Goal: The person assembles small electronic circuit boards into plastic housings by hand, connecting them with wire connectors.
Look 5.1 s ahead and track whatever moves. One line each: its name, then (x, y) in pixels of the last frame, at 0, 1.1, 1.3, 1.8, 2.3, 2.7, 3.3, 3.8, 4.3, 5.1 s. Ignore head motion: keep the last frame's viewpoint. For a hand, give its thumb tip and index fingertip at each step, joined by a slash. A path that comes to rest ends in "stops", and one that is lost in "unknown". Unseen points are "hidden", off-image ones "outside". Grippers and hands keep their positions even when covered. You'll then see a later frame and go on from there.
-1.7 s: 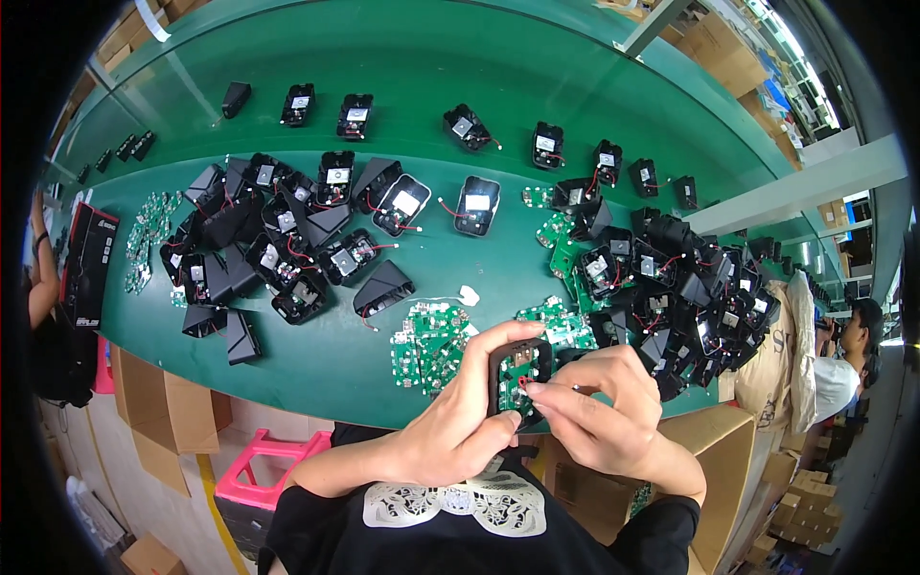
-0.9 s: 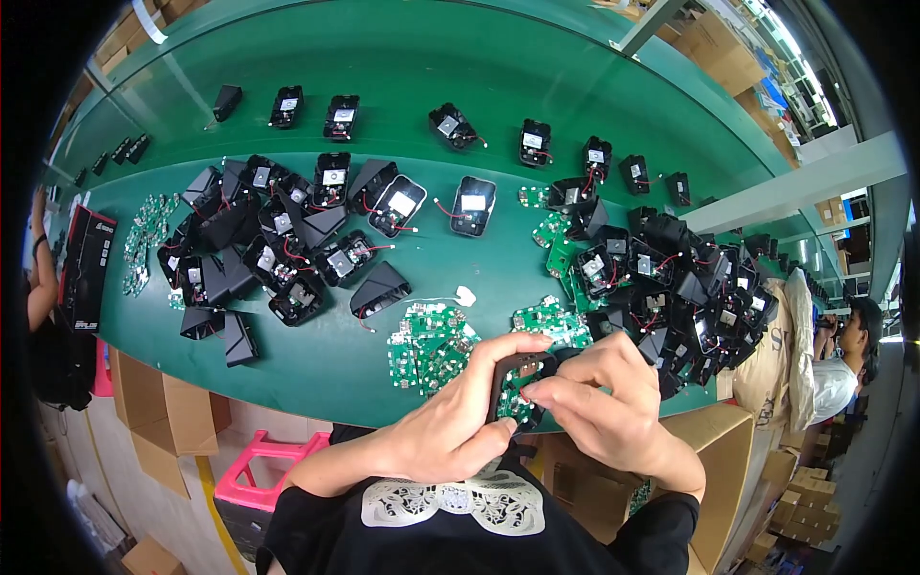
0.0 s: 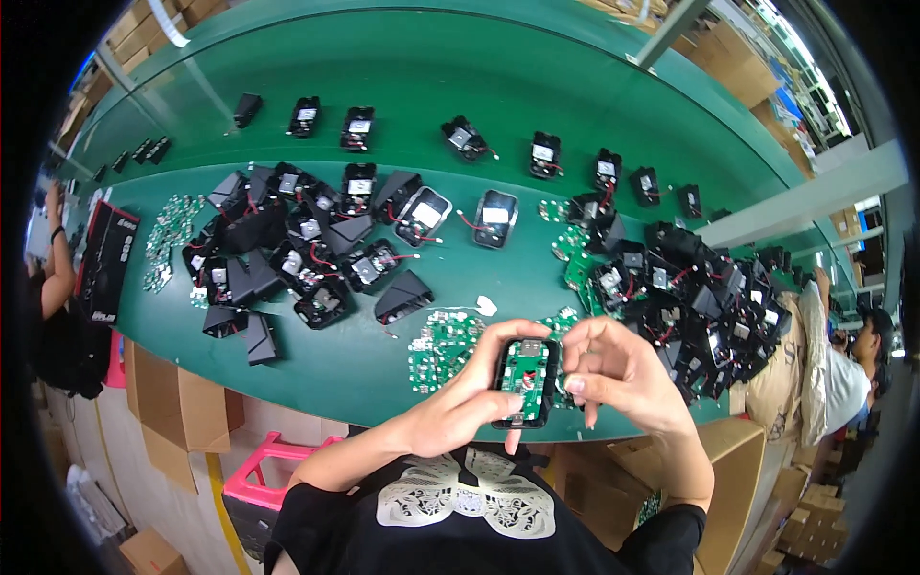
black housing with green circuit board: (525, 382) (205, 159) (188, 144) stops
black plastic housing: (247, 109) (247, 109) (249, 108) (312, 113) (294, 217) hidden hidden hidden hidden hidden
black plastic housing: (303, 116) (303, 116) (303, 116) (332, 126) (343, 219) hidden hidden hidden hidden hidden
black plastic housing: (356, 128) (356, 128) (356, 128) (335, 125) (343, 217) hidden hidden hidden hidden hidden
black plastic housing with red wire: (464, 138) (464, 138) (464, 138) (464, 138) (464, 138) (464, 138) (377, 103) (377, 318) (430, 368) (418, 344)
black plastic housing with red wire: (545, 155) (545, 155) (545, 155) (545, 155) (545, 155) (509, 192) (446, 259) (449, 275) stops
left hand: (518, 402)/(536, 323) (236, 103)/(226, 80) (260, 117)/(254, 93) (327, 136)/(322, 104) (306, 261)/(289, 197) (340, 157)/(390, 129) (366, 106)/(372, 88) (369, 330)/(411, 283) (416, 399)/(437, 326) (415, 381)/(432, 304)
right hand: (568, 387)/(567, 341) (379, 166)/(414, 99) (345, 178)/(375, 104) (324, 156)/(340, 108) (352, 257)/(337, 185) (474, 164)/(480, 116) (441, 289)/(431, 232) (568, 311)/(571, 277) (487, 339)/(481, 312) (477, 334)/(462, 300)

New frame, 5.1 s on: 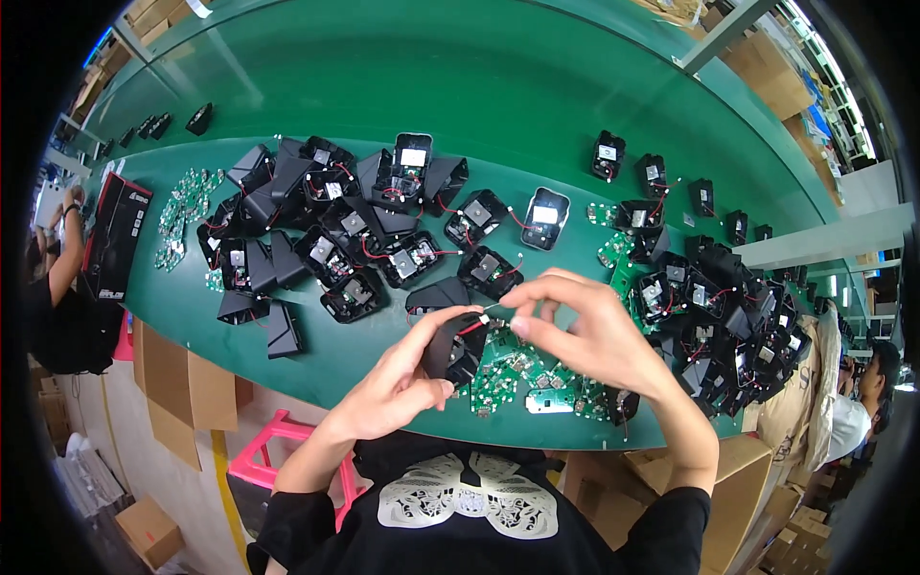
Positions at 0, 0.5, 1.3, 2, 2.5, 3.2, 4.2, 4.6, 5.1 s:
black plastic housing with red wire: (456, 348) (478, 354) (462, 361) (509, 380) (510, 375) (517, 394) (533, 401) (529, 390) (553, 396)
green circuit board: hidden hidden (555, 326) (584, 401) (559, 395) (544, 420) (534, 403) (527, 390) (534, 394)
left hand: (449, 388)/(473, 305) (472, 387)/(490, 318) (438, 383)/(480, 325) (486, 417)/(523, 346) (485, 412)/(525, 340) (488, 425)/(541, 356) (528, 409)/(540, 357) (520, 394)/(541, 341) (519, 399)/(565, 345)
right hand: (518, 339)/(505, 302) (513, 400)/(505, 376) (587, 332)/(588, 318) (607, 389)/(590, 350) (598, 395)/(578, 376) (584, 388)/(564, 386) (548, 406)/(558, 348) (526, 411)/(542, 356) (555, 433)/(559, 417)

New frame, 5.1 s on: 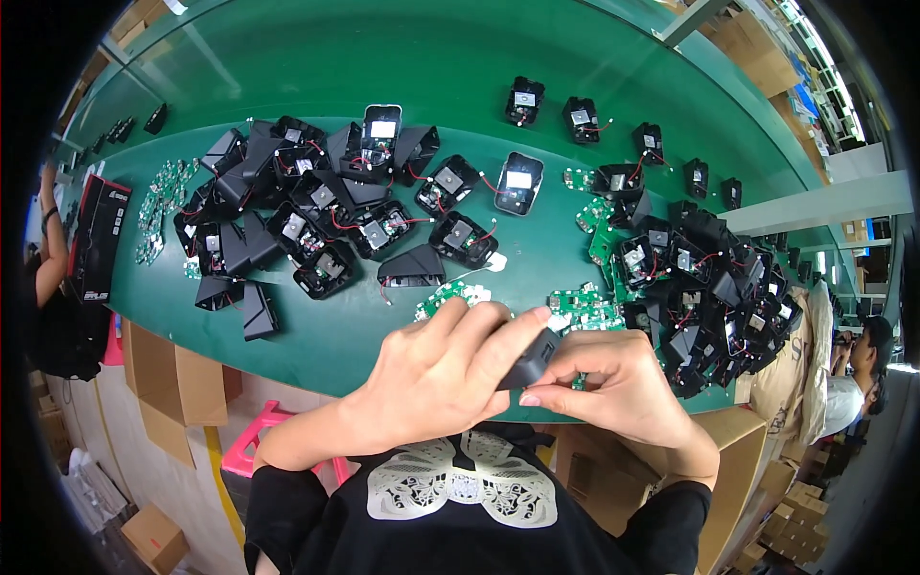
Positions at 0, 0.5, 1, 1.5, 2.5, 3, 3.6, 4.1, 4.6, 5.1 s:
black plastic housing with red wire: (529, 359) (510, 335) (526, 368) (536, 374) (540, 365) (545, 360) (553, 379) (551, 373) (555, 378) (544, 383)
green circuit board: (510, 359) (518, 362) (526, 365) (537, 371) (546, 368) (549, 358) (561, 377) hidden hidden hidden
left hand: (494, 364)/(536, 303) (489, 348)/(513, 288) (512, 394)/(533, 320) (519, 393)/(544, 329) (539, 393)/(543, 302) (541, 393)/(545, 296) (547, 408)/(551, 319) (546, 400)/(548, 312) (551, 406)/(554, 319) (540, 396)/(559, 328)
right hand: (533, 399)/(537, 382) (545, 369)/(544, 355) (547, 375)/(539, 365) (554, 378)/(549, 367) (561, 387)/(556, 372) (571, 391)/(562, 369) (576, 407)/(563, 392) (572, 397)/(566, 382) (572, 407)/(563, 395) (575, 397)/(555, 382)

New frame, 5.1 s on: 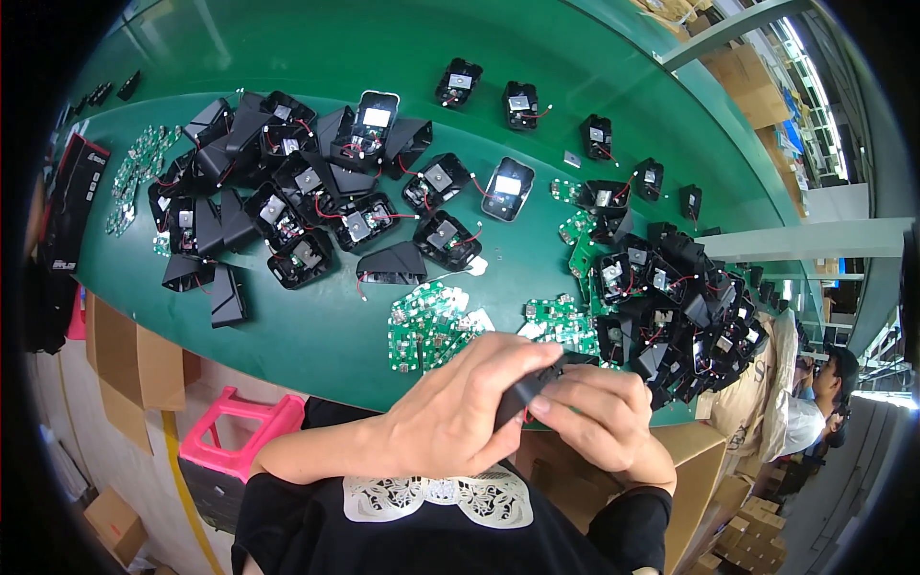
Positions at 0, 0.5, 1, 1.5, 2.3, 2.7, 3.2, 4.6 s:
black plastic housing with red wire: (526, 392) (531, 395) (513, 375) (515, 372) (514, 380) (508, 374) (492, 352) hidden
black plastic housing with red wire: (459, 82) (459, 82) (459, 82) (459, 82) (459, 82) (459, 82) (459, 82) (409, 0)
green circuit board: hidden hidden (512, 374) (521, 378) hidden hidden (490, 352) hidden
left hand: (519, 405)/(551, 341) (516, 412)/(555, 351) (509, 408)/(523, 315) (489, 425)/(522, 307) (502, 421)/(528, 320) (497, 416)/(517, 319) (465, 394)/(492, 278) (392, 4)/outside
right hand: (553, 407)/(537, 392) (532, 418)/(547, 348) (521, 393)/(536, 331) (549, 397)/(532, 380) (528, 388)/(534, 372) (531, 404)/(525, 389) (558, 372)/(540, 358) (559, 330)/(561, 301)

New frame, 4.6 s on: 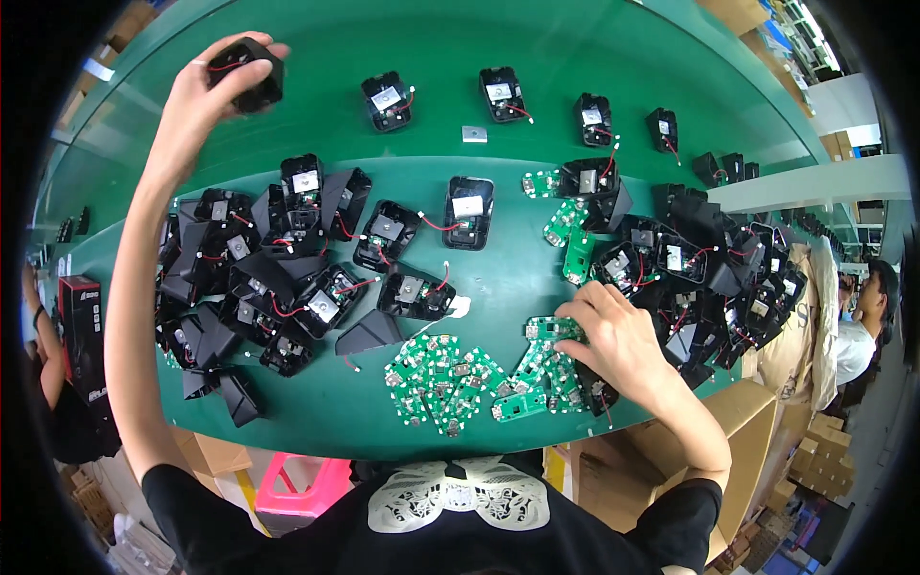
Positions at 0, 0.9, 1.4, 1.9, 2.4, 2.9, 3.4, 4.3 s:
black plastic housing with red wire: (247, 76) (510, 448) (511, 441) (524, 431) (519, 425) (518, 422) (524, 423) (538, 428)
green circuit board: (552, 329) (553, 445) (558, 448) (530, 418) stops
left hand: (264, 63)/(270, 45) (490, 413)/(522, 383) (493, 410)/(520, 380) (511, 451)/(518, 346) (526, 444)/(503, 359) (533, 440)/(509, 350) (541, 443)/(514, 355) (517, 422)/(547, 365)
right hand: (572, 340)/(566, 310) (576, 448)/(560, 439) (579, 450)/(561, 447) (550, 430)/(534, 422) (553, 429)/(556, 418) (555, 435)/(561, 427) (547, 433)/(556, 422) (542, 437)/(542, 366)

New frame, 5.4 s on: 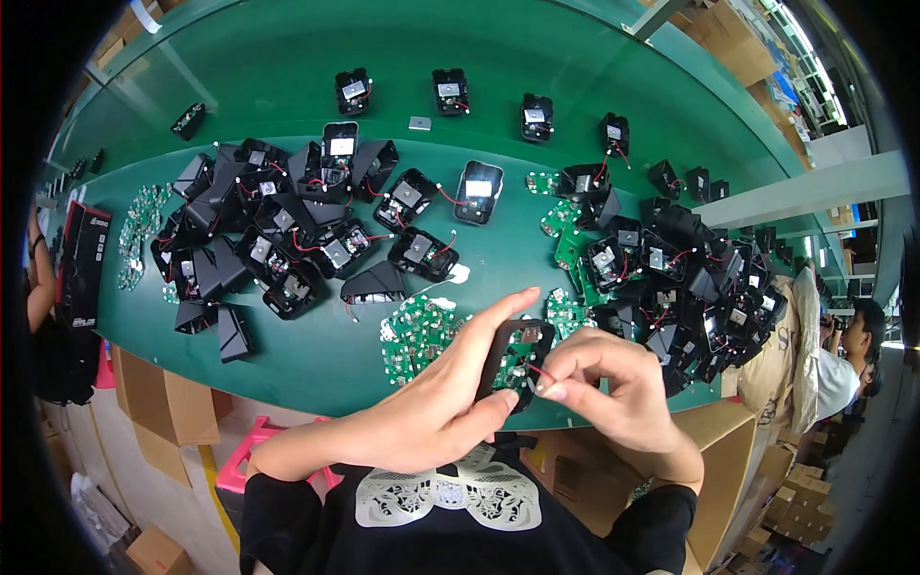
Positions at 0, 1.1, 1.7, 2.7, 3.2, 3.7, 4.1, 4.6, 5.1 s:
black plastic housing with red wire: (515, 364) (539, 371) (522, 384) (527, 359) (525, 366) (507, 370) (500, 363) (335, 157) (210, 116)
green circuit board: (515, 368) hidden (518, 384) hidden hidden (507, 368) (498, 361) (334, 154) (211, 114)
left hand: (506, 392)/(522, 296) (529, 407)/(543, 306) (495, 407)/(531, 309) (518, 387)/(523, 289) (504, 383)/(528, 312) (503, 390)/(513, 290) (496, 381)/(504, 281) (331, 121)/(358, 110) (204, 94)/(207, 64)
right hand: (546, 394)/(540, 379) (548, 394)/(553, 378) (555, 409)/(553, 383) (542, 375)/(539, 357) (530, 375)/(547, 357) (546, 370)/(550, 345) (553, 365)/(535, 349) (570, 302)/(546, 278) (581, 280)/(571, 256)

